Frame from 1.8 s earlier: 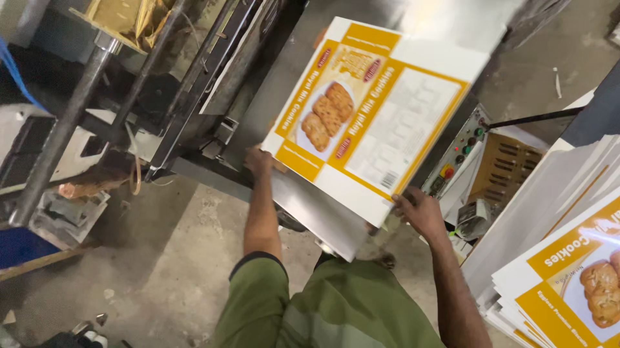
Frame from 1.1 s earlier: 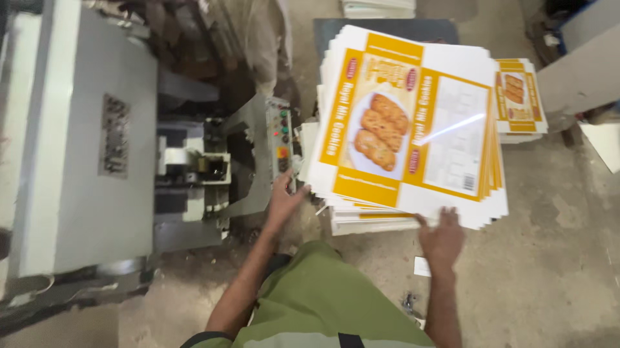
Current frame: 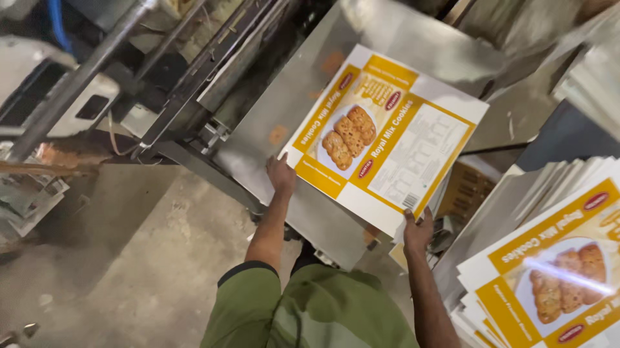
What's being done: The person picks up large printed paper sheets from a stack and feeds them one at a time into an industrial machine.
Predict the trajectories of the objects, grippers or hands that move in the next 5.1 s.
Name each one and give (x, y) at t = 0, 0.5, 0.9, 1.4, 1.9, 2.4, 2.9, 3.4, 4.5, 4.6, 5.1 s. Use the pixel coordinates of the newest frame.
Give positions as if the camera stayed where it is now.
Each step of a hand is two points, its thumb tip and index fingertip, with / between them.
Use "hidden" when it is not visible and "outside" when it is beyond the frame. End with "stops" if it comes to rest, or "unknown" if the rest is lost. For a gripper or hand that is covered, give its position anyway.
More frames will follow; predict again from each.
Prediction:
printed cookie box sheet: (380, 138) (325, 119) (325, 119) (325, 119) (325, 119) hidden hidden hidden hidden hidden hidden
printed cookie box sheet: (562, 276) (562, 276) outside outside (488, 177) (371, 134) hidden hidden hidden hidden hidden
printed cookie box sheet: hidden hidden hidden hidden (578, 290) (578, 290) (578, 290) (610, 276) (374, 128) (369, 134) hidden
left hand: (288, 161)/(287, 150) (247, 137)/(247, 130) (371, 178)/(379, 168) (500, 259)/(502, 237) (354, 173)/(354, 153) (279, 155)/(276, 145) (263, 120)/(269, 109) (486, 249)/(487, 226) (281, 152)/(281, 142) (275, 152)/(275, 142) (305, 118)/(312, 111)
right hand: (410, 211)/(423, 203) (394, 213)/(399, 196) outside outside (507, 294)/(532, 285) (398, 209)/(405, 203) (468, 242)/(482, 236) outside (402, 197)/(413, 190) (397, 195)/(405, 189) (513, 266)/(535, 266)

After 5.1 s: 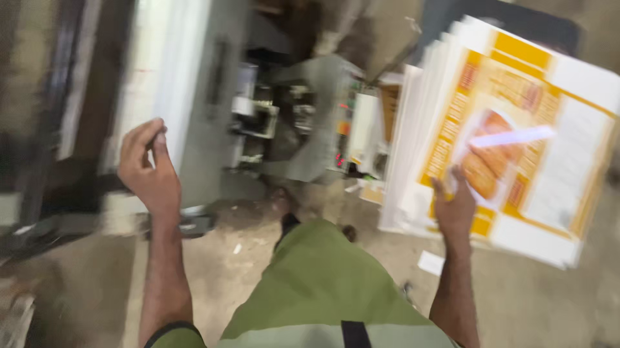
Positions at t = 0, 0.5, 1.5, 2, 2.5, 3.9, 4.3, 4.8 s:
printed cookie box sheet: (518, 145) (545, 146) (274, 97) (208, 83) hidden hidden hidden hidden
printed cookie box sheet: hidden hidden (481, 151) (481, 151) (533, 132) (271, 108) (256, 107) (232, 107)
printed cookie box sheet: hidden hidden hidden hidden hidden (459, 161) (459, 161) (570, 135)
left hand: (169, 143)/(171, 133) (423, 179)/(417, 160) (202, 162)/(196, 152) (138, 128)/(140, 129) (414, 170)/(405, 151) (190, 166)/(187, 161) (182, 129)/(185, 116) (437, 169)/(432, 146)
right hand: (435, 182)/(453, 173) (514, 238)/(531, 238) (330, 156)/(337, 143) (327, 200)/(323, 182) (537, 225)/(567, 227) (321, 155)/(325, 147) (435, 164)/(452, 148) (528, 231)/(549, 230)

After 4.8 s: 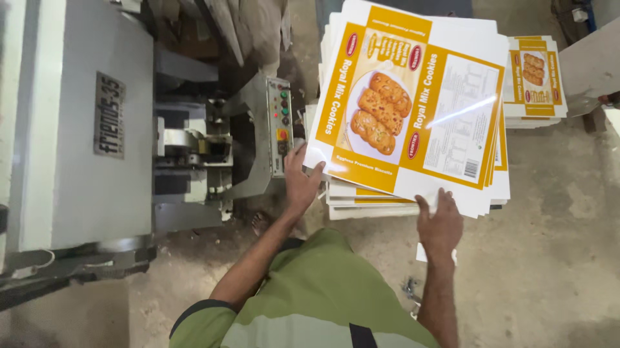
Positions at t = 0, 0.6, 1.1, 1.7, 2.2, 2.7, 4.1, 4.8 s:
printed cookie box sheet: (136, 159) (87, 166) hidden hidden hidden hidden hidden hidden
printed cookie box sheet: (407, 106) (247, 95) (184, 136) hidden hidden (81, 171) hidden hidden
printed cookie box sheet: hidden (432, 121) (432, 121) (432, 121) (403, 115) (316, 74) hidden (71, 135)
printed cookie box sheet: hidden hidden hidden hidden hidden (417, 115) (403, 101) (310, 87)
left hand: (320, 166)/(307, 147) (180, 167)/(171, 154) (146, 217)/(139, 211) (83, 169)/(80, 160) (330, 165)/(318, 147) (202, 146)/(193, 131) (286, 155)/(277, 146) (214, 138)/(201, 122)
right hand: (423, 201)/(444, 196) (334, 157)/(340, 143) (255, 172)/(260, 163) (347, 157)/(367, 141) (425, 199)/(442, 191) (371, 159)/(376, 145) (417, 187)/(445, 177) (391, 180)/(398, 157)

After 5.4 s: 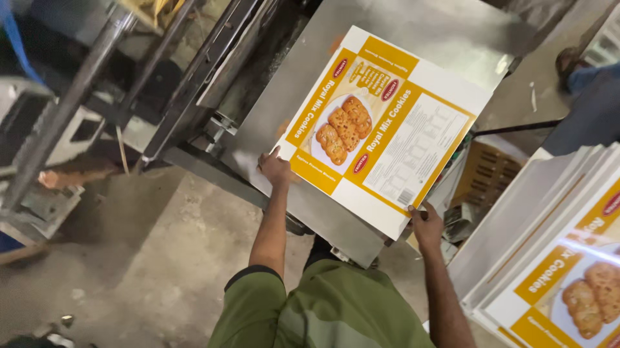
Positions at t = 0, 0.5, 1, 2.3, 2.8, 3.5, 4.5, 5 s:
printed cookie box sheet: (380, 130) (314, 92) hidden hidden hidden hidden hidden hidden
printed cookie box sheet: (573, 288) (573, 288) (583, 240) (379, 132) hidden hidden hidden hidden
printed cookie box sheet: hidden hidden hidden (575, 279) (575, 279) outside (381, 126) hidden
left hand: (281, 156)/(279, 145) (250, 116)/(252, 111) (502, 293)/(505, 268) (282, 150)/(280, 141) (302, 135)/(312, 126) (526, 291)/(527, 265) (282, 149)/(280, 140) (330, 162)/(337, 153)
right hand: (410, 207)/(422, 199) (488, 263)/(507, 252) outside (408, 204)/(416, 197) (600, 345)/(606, 337) outside (412, 195)/(416, 189) (594, 330)/outside

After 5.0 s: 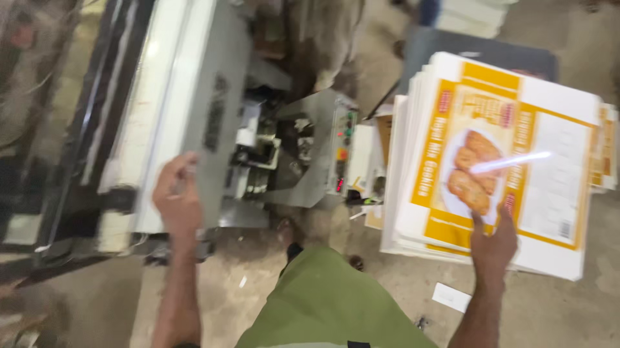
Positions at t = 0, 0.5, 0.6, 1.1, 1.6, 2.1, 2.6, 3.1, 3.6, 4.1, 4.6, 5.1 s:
printed cookie box sheet: (504, 162) (509, 178) (500, 176) (337, 120) (270, 133) (250, 138) (223, 144) (186, 153) hidden hidden hidden hidden
printed cookie box sheet: hidden hidden hidden (483, 171) (483, 171) (483, 171) (508, 171) (404, 119) (285, 123) (220, 115) hidden hidden
printed cookie box sheet: hidden hidden hidden hidden hidden hidden hidden (493, 169) (493, 169) (493, 169) (490, 149) (458, 142)
left hand: (195, 171)/(198, 162) (413, 218)/(407, 200) (410, 203)/(406, 185) (242, 176)/(238, 163) (204, 187)/(201, 180) (175, 156)/(177, 147) (409, 207)/(403, 191) (293, 154)/(284, 134) (214, 179)/(209, 171) (163, 159)/(160, 152) (391, 187)/(381, 169) (369, 152)/(364, 133)
right hand: (471, 212)/(497, 208) (518, 269)/(540, 269) (530, 270)/(565, 274) (398, 191)/(406, 177) (318, 182)/(324, 176) (424, 196)/(442, 184) (504, 255)/(527, 254) (466, 212)/(464, 201) (329, 175)/(338, 165) (329, 176)/(332, 160) (492, 239)/(523, 241) (506, 240)/(508, 231)

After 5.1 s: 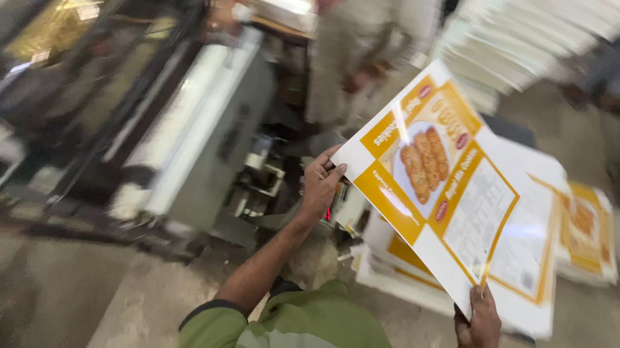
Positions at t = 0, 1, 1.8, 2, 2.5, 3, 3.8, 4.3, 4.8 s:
printed cookie box sheet: (441, 184) (269, 143) (243, 131) (236, 128) (216, 118) hidden hidden hidden hidden
printed cookie box sheet: (513, 242) (513, 242) (489, 191) (471, 191) (364, 134) (289, 143) hidden hidden (256, 80)
printed cookie box sheet: hidden hidden hidden hidden (467, 203) (467, 203) (481, 202) (483, 196) (328, 152)
left hand: (343, 166)/(342, 149) (200, 177)/(195, 175) (391, 212)/(384, 189) (384, 189)/(381, 174) (266, 166)/(261, 152) (210, 172)/(207, 165) (362, 197)/(356, 178) (389, 169)/(388, 151) (243, 181)/(242, 170)
right hand: (475, 285)/(480, 277) (293, 184)/(300, 178) (468, 276)/(495, 282) (496, 294)/(528, 302) (405, 200)/(413, 192) (309, 181)/(317, 178) (464, 271)/(495, 276) (503, 279)/(508, 273) (361, 191)/(369, 183)

